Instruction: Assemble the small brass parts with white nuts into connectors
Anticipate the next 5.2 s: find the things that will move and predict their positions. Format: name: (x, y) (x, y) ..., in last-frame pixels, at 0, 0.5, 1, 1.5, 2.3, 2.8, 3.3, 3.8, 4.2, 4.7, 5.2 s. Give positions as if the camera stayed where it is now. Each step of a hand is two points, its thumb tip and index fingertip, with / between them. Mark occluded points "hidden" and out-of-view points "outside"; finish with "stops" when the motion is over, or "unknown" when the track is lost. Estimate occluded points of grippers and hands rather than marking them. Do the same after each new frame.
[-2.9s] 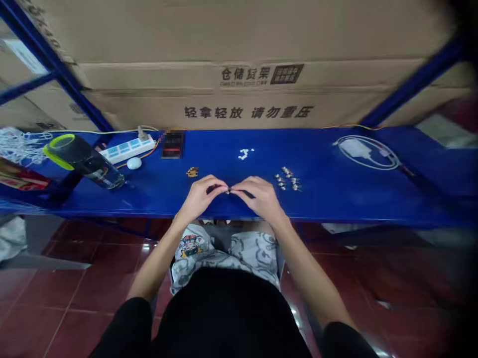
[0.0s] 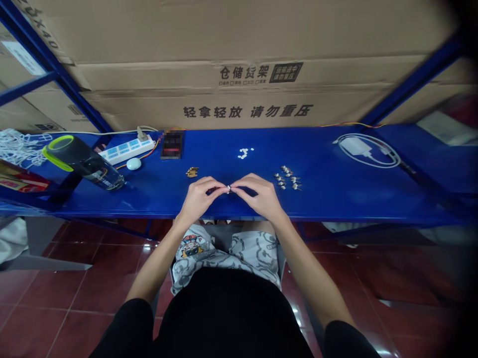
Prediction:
left hand: (230, 190)/(229, 189) (225, 187)/(229, 188) (221, 187)/(228, 186) (213, 189)/(225, 180) (215, 188)/(225, 180) (215, 189)/(225, 181) (215, 189)/(225, 181) (215, 188)/(226, 180) (215, 188)/(226, 181) (215, 188)/(226, 181) (211, 186)/(227, 182)
right hand: (234, 189)/(230, 189) (235, 185)/(230, 187) (234, 186)/(229, 187) (242, 185)/(232, 177) (242, 185)/(231, 178) (242, 186)/(230, 178) (242, 186)/(231, 177) (242, 186)/(230, 177) (242, 186)/(230, 178) (241, 179)/(234, 173) (238, 184)/(230, 180)

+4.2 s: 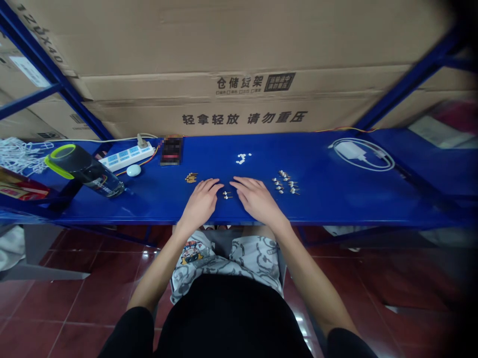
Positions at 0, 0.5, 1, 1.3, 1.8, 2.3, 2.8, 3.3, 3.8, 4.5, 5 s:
brass connector pin: hidden hidden hidden hidden (206, 183) (218, 184) (229, 189) stops
left hand: (213, 194)/(224, 186) (213, 194)/(224, 186) (210, 192)/(225, 188) (207, 187)/(212, 179) (203, 184)/(204, 181) (214, 185)/(215, 185) (225, 191)/(226, 190) (225, 192)/(227, 191) (225, 193)/(229, 190) stops
right hand: (240, 191)/(229, 183) (239, 184)/(232, 179) (236, 189)/(229, 185) (242, 189)/(234, 190) (241, 185)/(235, 183) (238, 190)/(234, 192) (235, 191)/(231, 191) (233, 193)/(228, 191) (233, 193)/(229, 191) (233, 194)/(228, 192) (235, 193)/(233, 190)

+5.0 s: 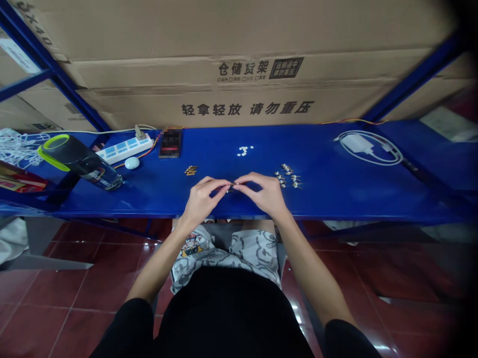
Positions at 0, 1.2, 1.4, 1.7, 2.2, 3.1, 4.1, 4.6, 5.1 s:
left hand: (229, 187)/(233, 184) (229, 186)/(229, 185) (228, 184)/(227, 183) (220, 179)/(219, 180) (217, 182)/(219, 182) (217, 181)/(221, 180) stops

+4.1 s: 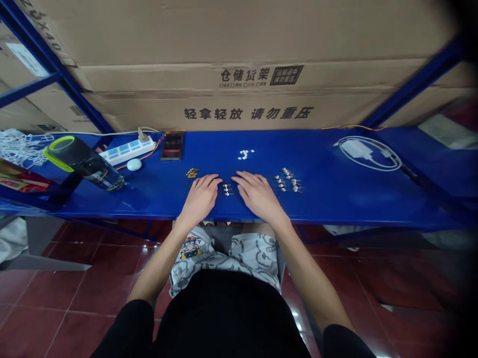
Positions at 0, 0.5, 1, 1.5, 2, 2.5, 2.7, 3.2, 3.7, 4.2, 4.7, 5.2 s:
left hand: (216, 186)/(223, 180) (216, 187)/(223, 181) (216, 187)/(223, 181) (216, 187)/(223, 181) (216, 187)/(223, 181) (215, 187)/(224, 181) (215, 188)/(223, 181) (203, 181)/(212, 178) (210, 184)/(221, 182) (212, 184)/(213, 182) stops

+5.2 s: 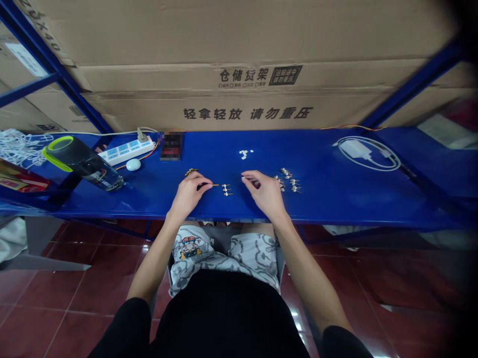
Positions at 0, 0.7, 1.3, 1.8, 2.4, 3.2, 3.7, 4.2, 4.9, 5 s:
brass connector pin: (216, 185) (217, 184) (228, 186) (228, 186) (229, 188) (227, 185) (226, 179) (224, 182) stops
small white nut: (243, 177) (240, 180) (231, 185) hidden hidden hidden hidden hidden hidden hidden
left hand: (211, 184)/(213, 184) (212, 183)/(214, 184) (225, 187)/(227, 187) (226, 187)/(228, 188) (230, 191)/(230, 191) (225, 186)/(226, 187) (218, 182)/(223, 180) (216, 184)/(223, 180) (212, 186)/(219, 178) (212, 186)/(219, 178)
right hand: (245, 179)/(240, 176) (242, 181)/(238, 179) (236, 188)/(230, 186) (235, 189)/(229, 188) (233, 192)/(227, 192) (234, 185)/(230, 185) (236, 180)/(232, 182) (231, 179)/(228, 182) (242, 187)/(236, 179) (242, 187)/(235, 179)

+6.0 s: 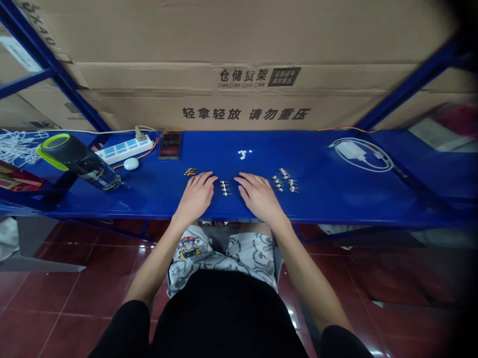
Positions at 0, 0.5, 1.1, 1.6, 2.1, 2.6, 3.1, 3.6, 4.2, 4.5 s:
left hand: (211, 185)/(218, 177) (212, 185)/(218, 177) (204, 186)/(214, 174) (200, 185)/(208, 169) (202, 185)/(210, 170) (189, 177)/(193, 169) (186, 183)/(192, 174) (191, 187)/(196, 178) (214, 188)/(215, 186) (218, 186)/(219, 187)
right hand: (242, 186)/(234, 178) (241, 186)/(234, 178) (233, 187)/(229, 172) (214, 195)/(218, 173) (246, 190)/(251, 168) (244, 184)/(244, 165) (242, 178)/(238, 164) (237, 171)/(236, 163) (235, 186)/(230, 188) (233, 187)/(227, 189)

